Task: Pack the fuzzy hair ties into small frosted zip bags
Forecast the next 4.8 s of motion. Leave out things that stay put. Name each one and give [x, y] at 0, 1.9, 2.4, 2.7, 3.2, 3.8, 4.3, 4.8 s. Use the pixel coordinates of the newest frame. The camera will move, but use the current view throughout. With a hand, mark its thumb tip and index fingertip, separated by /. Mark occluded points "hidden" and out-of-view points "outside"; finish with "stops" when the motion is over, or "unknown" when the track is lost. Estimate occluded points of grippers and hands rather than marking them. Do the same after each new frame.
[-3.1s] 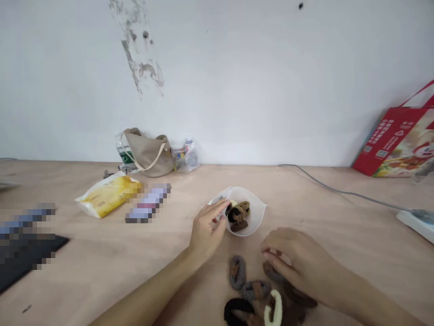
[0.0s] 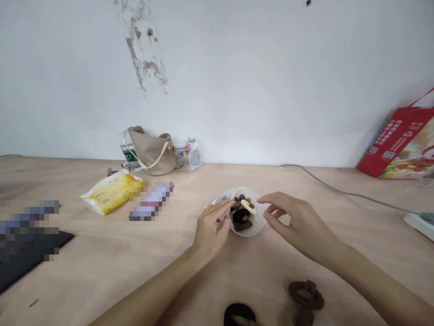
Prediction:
frosted zip bag: [245, 211] [242, 208] [246, 211] [246, 211] [244, 209] [243, 209] [240, 209] [256, 244]
brown fuzzy hair tie: [306, 294] [252, 224] [235, 215] [235, 215] [235, 215] [235, 215] hidden hidden
black fuzzy hair tie: [240, 315] [240, 315] [240, 315] [240, 315] [256, 248] [262, 257] [238, 204] hidden
cream fuzzy hair tie: hidden [263, 325] [276, 324] [242, 193] [242, 193] [242, 193] [242, 193] hidden
bunch of fuzzy hair ties: hidden hidden hidden hidden hidden hidden [240, 210] [255, 246]
left hand: [225, 215]/[237, 201] [226, 215]/[236, 202] [225, 215]/[236, 202] [225, 215]/[234, 201] [225, 214]/[235, 200] [225, 214]/[234, 199] [219, 213]/[230, 198] [225, 225]/[224, 207]
right hand: [269, 213]/[255, 205] [271, 236]/[260, 228] outside/[274, 321] [267, 242]/[252, 232] [265, 242]/[251, 243] [274, 260]/[258, 263] [270, 213]/[264, 216] [292, 225]/[281, 219]

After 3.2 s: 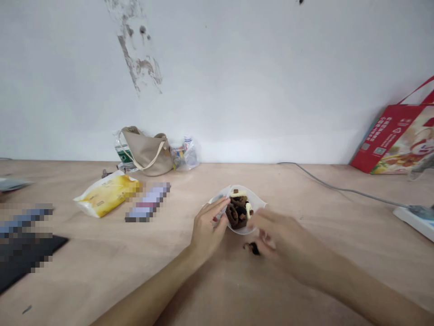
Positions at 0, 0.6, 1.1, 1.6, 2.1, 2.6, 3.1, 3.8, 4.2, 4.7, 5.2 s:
frosted zip bag: [241, 209] [241, 209] [238, 210] [254, 243] [246, 268] [244, 226] [249, 270] [247, 266] [248, 263] [247, 260] [237, 248]
black fuzzy hair tie: [253, 247] [260, 256] [235, 204] hidden hidden hidden hidden hidden hidden hidden hidden
bunch of fuzzy hair ties: hidden hidden [237, 210] [252, 245] [248, 262] [243, 229] [255, 272] [253, 269] [253, 265] [252, 262] [238, 239]
left hand: [223, 215]/[233, 201] [222, 215]/[232, 200] [217, 214]/[228, 199] [222, 226]/[222, 208] [240, 245]/[225, 247] [206, 214]/[189, 222] [252, 263]/[253, 233] [262, 288]/[255, 238] [260, 276]/[253, 232] [261, 274]/[255, 233] [236, 238]/[233, 209]
right hand: [262, 241]/[249, 243] [272, 259]/[257, 263] [268, 212]/[262, 215] [289, 223]/[278, 218] [234, 237]/[230, 237] [298, 221]/[294, 223] [247, 284]/[248, 237] [247, 307]/[243, 239] [247, 308]/[244, 233] [250, 305]/[244, 234] [272, 242]/[278, 259]

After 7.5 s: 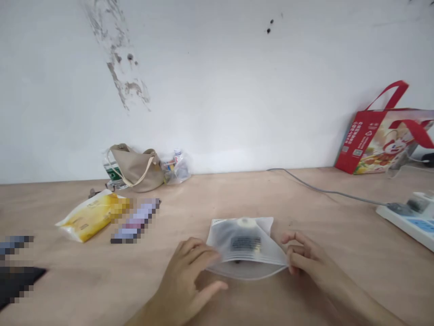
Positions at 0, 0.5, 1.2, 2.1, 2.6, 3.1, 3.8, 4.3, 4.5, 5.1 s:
frosted zip bag: [244, 247] [245, 240] [236, 253] [241, 235] [239, 238] [209, 193] [234, 206] [237, 219] [236, 216] [235, 227]
bunch of fuzzy hair ties: [243, 240] [241, 247] [238, 247] [245, 219] [243, 272] [235, 257] [234, 273] [229, 290] [229, 290] [232, 292]
cream fuzzy hair tie: hidden hidden hidden hidden hidden [247, 291] [252, 309] hidden hidden hidden
cream fuzzy hair tie: hidden hidden hidden hidden hidden [224, 247] [224, 262] [224, 289] stops
tan fuzzy hair tie: hidden hidden hidden hidden hidden [234, 235] [227, 254] [227, 281] stops
left hand: [221, 277]/[220, 260] [227, 225]/[227, 230] [205, 227]/[203, 224] [216, 242]/[223, 252] [210, 240]/[219, 240] [198, 210]/[201, 209] [220, 213]/[223, 215] [221, 227]/[226, 228] [220, 227]/[224, 228] [209, 221]/[205, 228]
right hand: [287, 259]/[283, 248] [236, 296]/[224, 279] [272, 272]/[257, 256] [271, 240]/[263, 245] [264, 244]/[259, 248] [255, 220]/[247, 222] [234, 235]/[221, 233] [235, 258]/[223, 256] [239, 253]/[229, 257] [261, 221]/[264, 224]

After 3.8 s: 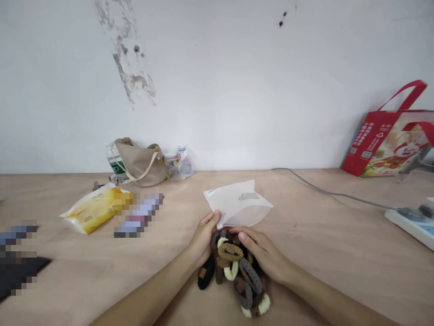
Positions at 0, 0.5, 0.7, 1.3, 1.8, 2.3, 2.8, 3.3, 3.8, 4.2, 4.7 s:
frosted zip bag: [238, 204] [242, 216] [240, 214] [239, 225] [239, 222] [243, 228] stops
bunch of fuzzy hair ties: [237, 270] [232, 287] [232, 287] [236, 289] stops
cream fuzzy hair tie: [228, 259] [228, 286] stops
tan fuzzy hair tie: [231, 251] [231, 278] stops
left hand: [225, 210]/[227, 212] [226, 224]/[230, 225] [225, 224]/[229, 225] [213, 218]/[209, 225] [210, 220]/[212, 207] [227, 230]/[219, 207] [227, 227]/[223, 209] [229, 226]/[230, 214] [234, 232]/[236, 218] [232, 229]/[237, 219] [227, 225]/[230, 219]
right hand: [239, 233]/[225, 230] [240, 256]/[227, 253] [245, 251]/[233, 254] [266, 220]/[268, 222] [264, 223]/[260, 221] [262, 221]/[257, 227] [251, 236]/[247, 223] [251, 232]/[247, 219] [247, 234]/[243, 225] [248, 230]/[244, 226] [259, 227]/[256, 216]

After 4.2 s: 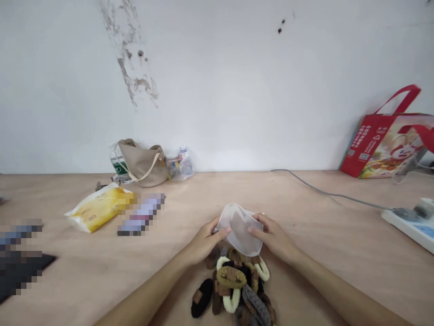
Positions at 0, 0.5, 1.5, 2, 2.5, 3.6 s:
cream fuzzy hair tie: [262, 269] [262, 269] [264, 266] [269, 260] [229, 223] [229, 223]
cream fuzzy hair tie: hidden hidden outside outside hidden [250, 270]
left hand: [233, 228]/[237, 218] [227, 224]/[230, 219] [217, 230]/[220, 232] [216, 233]/[220, 232] stops
right hand: [248, 228]/[244, 225] [259, 226]/[256, 216] [274, 282]/[261, 278] [279, 274]/[269, 271] [236, 284]/[225, 275] [247, 269]/[236, 266]

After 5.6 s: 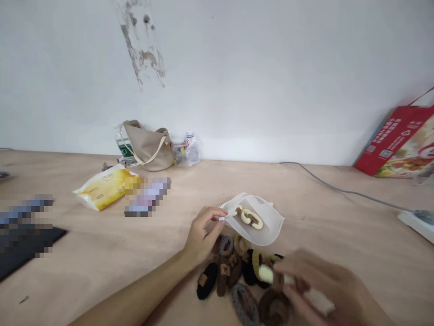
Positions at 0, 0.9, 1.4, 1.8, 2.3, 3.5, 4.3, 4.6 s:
cream fuzzy hair tie: [268, 273] [252, 228] hidden hidden hidden hidden hidden hidden
tan fuzzy hair tie: [270, 261] [278, 251] [252, 234] stops
tan fuzzy hair tie: [258, 265] [258, 265] [259, 269] [254, 259] [251, 217] stops
gray fuzzy hair tie: [245, 305] [245, 305] [245, 305] [245, 305] [245, 305] [237, 305] [243, 304] [243, 287]
right hand: [289, 283]/[272, 285] [283, 252]/[272, 244] [271, 266]/[261, 267] [259, 287]/[250, 286] [267, 256]/[255, 256] [238, 309]/[242, 301] [239, 306]/[256, 301] [252, 284]/[259, 301]

